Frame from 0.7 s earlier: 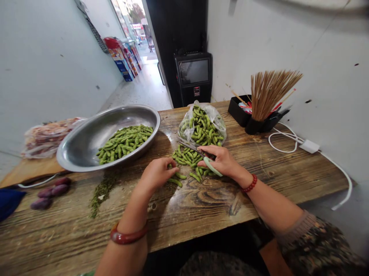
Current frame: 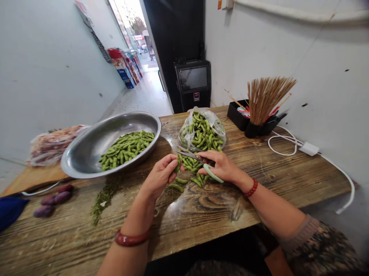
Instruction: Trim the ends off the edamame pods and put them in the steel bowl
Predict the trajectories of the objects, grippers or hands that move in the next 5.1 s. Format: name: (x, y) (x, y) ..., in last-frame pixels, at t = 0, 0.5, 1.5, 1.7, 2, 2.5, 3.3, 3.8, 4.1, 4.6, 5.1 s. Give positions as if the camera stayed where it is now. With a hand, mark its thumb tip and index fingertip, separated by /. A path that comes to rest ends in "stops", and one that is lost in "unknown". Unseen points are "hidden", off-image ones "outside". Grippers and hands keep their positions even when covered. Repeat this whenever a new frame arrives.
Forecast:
handful of green edamame pods: (178, 163) (176, 166) (176, 162) (177, 162) (176, 164) (176, 165) (174, 166) (172, 167) (179, 158) (170, 164) (173, 168)
left hand: (181, 161)/(181, 163) (186, 165)/(188, 165) (183, 162)/(179, 160) (180, 161)/(177, 158) (182, 162)/(178, 159) (182, 162)/(180, 159) (185, 179)/(186, 177) (184, 169)/(182, 169) (182, 162)/(184, 159) (184, 164)/(178, 164) (189, 167)/(186, 166)
right hand: (199, 173)/(196, 157) (199, 181)/(194, 159) (199, 172)/(197, 157) (199, 176)/(195, 157) (198, 178)/(194, 157) (198, 178)/(194, 161) (200, 168)/(198, 154) (199, 169)/(198, 154) (199, 171)/(197, 156) (198, 176)/(194, 157) (197, 180)/(193, 160)

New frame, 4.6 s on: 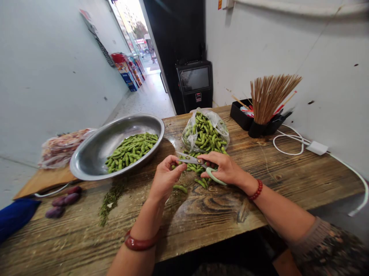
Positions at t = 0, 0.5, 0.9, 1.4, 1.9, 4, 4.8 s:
scissors with pale green handles: (204, 164) (201, 167) (202, 168) (204, 160) (204, 163) (200, 172) (203, 166)
handful of green edamame pods: (175, 166) (177, 169) (179, 169) (178, 165) (177, 163) hidden (178, 179)
green edamame pod: (180, 188) (180, 188) (180, 188) (180, 188) (180, 188) hidden (187, 171)
left hand: (188, 165)/(182, 165) (193, 168)/(190, 167) (193, 168)/(190, 168) (188, 165)/(185, 164) (183, 160)/(180, 161) (185, 189)/(185, 185) (188, 168)/(189, 169)
right hand: (203, 177)/(198, 158) (202, 181)/(197, 160) (202, 181)/(197, 163) (202, 174)/(200, 158) (202, 178)/(198, 156) (203, 184)/(195, 165) (203, 181)/(198, 161)

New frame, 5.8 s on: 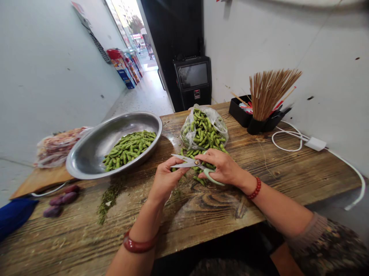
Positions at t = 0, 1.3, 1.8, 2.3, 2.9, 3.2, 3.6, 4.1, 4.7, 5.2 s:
scissors with pale green handles: (199, 165) (201, 162) (201, 161) (203, 159) (202, 160) (204, 156) (201, 162) (201, 162) (203, 159) (201, 161)
handful of green edamame pods: (174, 169) (172, 177) (174, 177) (176, 174) (176, 170) stops
left hand: (191, 168)/(188, 166) (181, 160)/(178, 161) (183, 159)/(178, 163) (182, 157)/(180, 166) (199, 175)/(198, 177) (186, 162)/(184, 164) (186, 162)/(186, 159) (188, 163)/(189, 164) (186, 161)/(181, 161) (182, 161)/(178, 157)
right hand: (200, 176)/(195, 158) (199, 176)/(197, 155) (200, 174)/(197, 157) (201, 171)/(199, 154) (201, 170)/(198, 155) (201, 168)/(200, 151) (201, 175)/(197, 154) (202, 174)/(198, 158) (200, 171)/(199, 155) (200, 175)/(197, 154)

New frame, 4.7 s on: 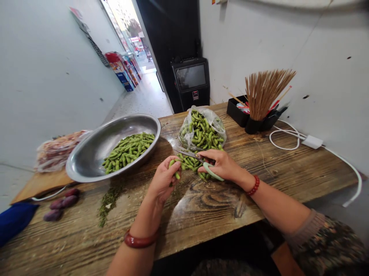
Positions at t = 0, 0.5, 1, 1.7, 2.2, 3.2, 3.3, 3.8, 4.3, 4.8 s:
scissors with pale green handles: (201, 159) (199, 162) (199, 161) (205, 150) (206, 149) (203, 151) (203, 151) (203, 157) (204, 158) (199, 161)
handful of green edamame pods: (174, 169) (173, 169) (177, 170) (166, 164) hidden hidden hidden hidden hidden hidden
left hand: (184, 162)/(180, 162) (180, 162)/(177, 159) (186, 162)/(184, 163) (172, 158)/(172, 154) (127, 138)/(122, 127) (183, 165)/(184, 163) (186, 163)/(182, 161) (186, 163)/(188, 160) (187, 163)/(186, 163) (187, 162)/(185, 160)
right hand: (199, 172)/(197, 156) (198, 176)/(195, 155) (199, 172)/(196, 156) (201, 160)/(202, 146) (202, 159)/(202, 145) (201, 161)/(201, 147) (201, 161)/(201, 147) (200, 166)/(198, 153) (200, 167)/(199, 154) (199, 173)/(195, 153)

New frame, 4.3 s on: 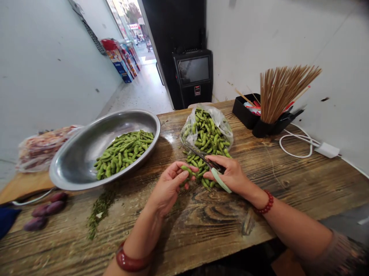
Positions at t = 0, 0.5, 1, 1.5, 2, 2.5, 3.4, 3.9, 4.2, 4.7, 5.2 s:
scissors with pale green handles: (209, 165) (203, 169) (202, 172) (201, 171) (201, 172) (200, 171) (202, 170) (201, 169) (203, 166) (192, 176) (204, 164)
curved green edamame pod: (187, 169) (185, 172) (187, 166) (186, 165) (186, 166) (185, 165) (185, 177) (186, 180) (185, 182) (187, 166) (189, 179)
left hand: (191, 172)/(189, 170) (190, 170)/(187, 167) (190, 173)/(187, 169) (188, 173)/(185, 168) (190, 174)/(190, 170) (190, 173)/(189, 169) (190, 171)/(186, 170) (192, 170)/(193, 171) (181, 163)/(184, 165) (190, 164)/(193, 166) (194, 169)/(195, 168)
right hand: (204, 175)/(203, 159) (203, 183)/(200, 160) (201, 187)/(199, 162) (201, 188)/(199, 162) (201, 188)/(198, 166) (202, 186)/(199, 168) (202, 185)/(200, 162) (203, 181)/(200, 163) (204, 176)/(202, 158) (201, 184)/(194, 172) (203, 175)/(203, 161)

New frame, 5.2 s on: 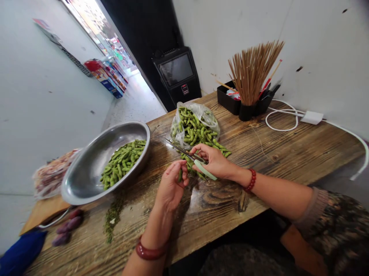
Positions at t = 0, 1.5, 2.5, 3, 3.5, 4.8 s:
scissors with pale green handles: (193, 158) (191, 166) (195, 165) (195, 161) (194, 163) (195, 159)
curved green edamame pod: (180, 174) (169, 172) (171, 172) (169, 167) (170, 168) hidden
left hand: (183, 165)/(185, 163) (183, 169)/(182, 165) (181, 168)/(183, 166) (170, 165)/(168, 164) (173, 166)/(171, 164) (184, 175)/(184, 175)
right hand: (194, 168)/(191, 156) (196, 182)/(189, 161) (197, 177)/(192, 165) (196, 178)/(191, 156) (195, 179)/(191, 159) (196, 170)/(192, 156)

